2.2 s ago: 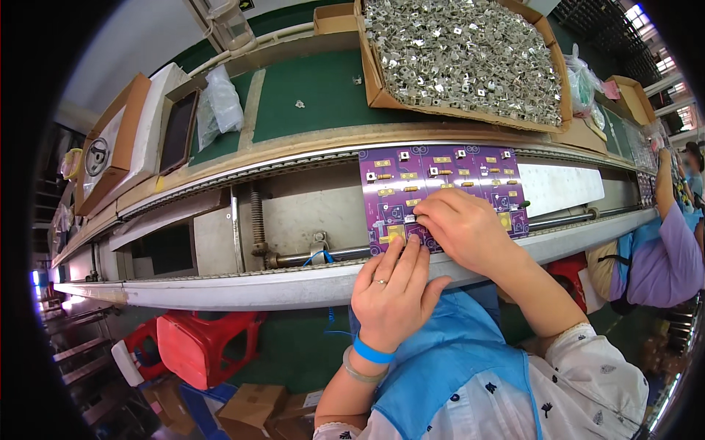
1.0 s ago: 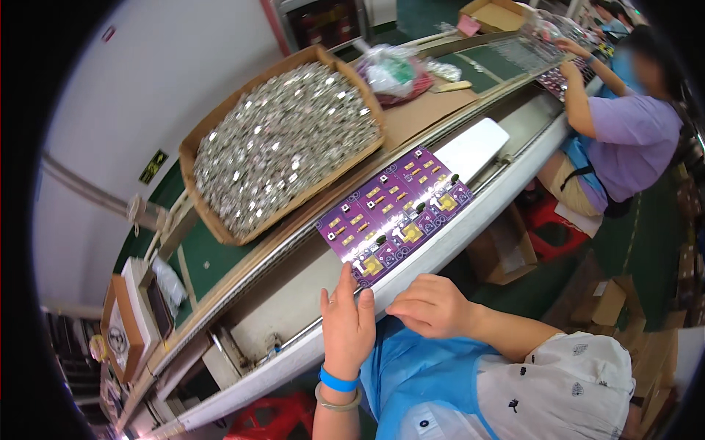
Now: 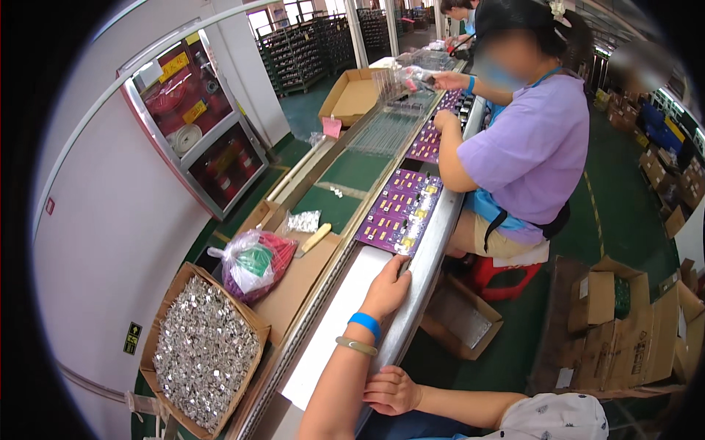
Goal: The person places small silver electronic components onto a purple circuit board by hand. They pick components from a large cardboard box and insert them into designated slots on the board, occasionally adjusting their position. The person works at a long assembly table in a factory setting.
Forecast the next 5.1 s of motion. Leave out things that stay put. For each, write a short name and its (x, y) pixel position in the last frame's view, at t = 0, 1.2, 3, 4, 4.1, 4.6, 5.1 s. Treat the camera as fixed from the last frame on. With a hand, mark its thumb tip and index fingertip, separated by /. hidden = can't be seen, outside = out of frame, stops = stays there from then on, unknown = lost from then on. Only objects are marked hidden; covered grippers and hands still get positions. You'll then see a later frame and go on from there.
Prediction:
left hand: (408, 273)/(408, 258) outside outside outside outside outside outside
right hand: (369, 401)/(360, 396) (374, 394)/(364, 388) (374, 399)/(361, 385) (374, 392)/(368, 391) (364, 398)/(366, 394) outside (295, 434)/(293, 436)

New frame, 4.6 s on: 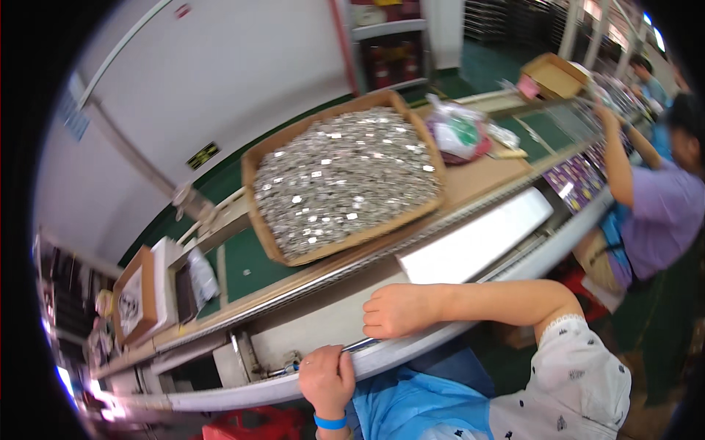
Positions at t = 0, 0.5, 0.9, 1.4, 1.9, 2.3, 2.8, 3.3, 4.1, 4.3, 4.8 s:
clear plastic bag of green parts: (202, 277) (202, 277) (202, 277) (202, 277) (202, 277) (202, 277) (202, 277) (202, 277) (212, 292) (305, 308) (403, 337)
small silver component: hidden hidden hidden (283, 241) (269, 242) (254, 243) (247, 251) hidden hidden hidden hidden
left hand: (346, 354)/(342, 350) (357, 347)/(350, 346) (317, 333)/(303, 320) (262, 267)/(258, 266) (284, 244)/(281, 238) (252, 247)/(257, 237) (241, 256)/(247, 244) (274, 233)/(270, 229) (210, 310)/(207, 300) (285, 329)/(283, 312) (352, 327)/(339, 294)
right hand: (383, 333)/(383, 327) (385, 305)/(380, 306) (385, 295)/(382, 296) (385, 293)/(379, 293) (387, 287)/(382, 287) (386, 292)/(381, 291) (384, 296)/(380, 294) (384, 292)/(381, 290) (366, 293)/(360, 289) (362, 319)/(343, 297) (406, 346)/(401, 323)

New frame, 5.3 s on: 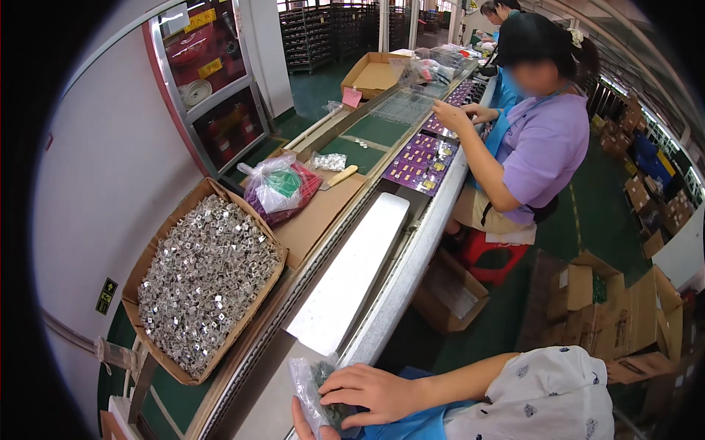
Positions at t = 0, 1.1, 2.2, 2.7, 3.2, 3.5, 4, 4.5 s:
clear plastic bag of green parts: (321, 396) (329, 389) (306, 395) (304, 403) (313, 405) (307, 413) (319, 425) (312, 434)
left hand: (332, 426)/(297, 399) (354, 408)/(317, 383) (331, 411)/(294, 396) (322, 411)/(289, 403) (326, 410)/(295, 401) (321, 414)/(291, 404) (327, 422)/(295, 413) outside/(310, 419)
right hand: (347, 424)/(324, 400) (357, 393)/(341, 384) (335, 396)/(323, 381) (331, 400)/(320, 393) (332, 388)/(321, 384) (324, 402)/(313, 397) (314, 406)/(305, 407) (270, 423)/(262, 418)

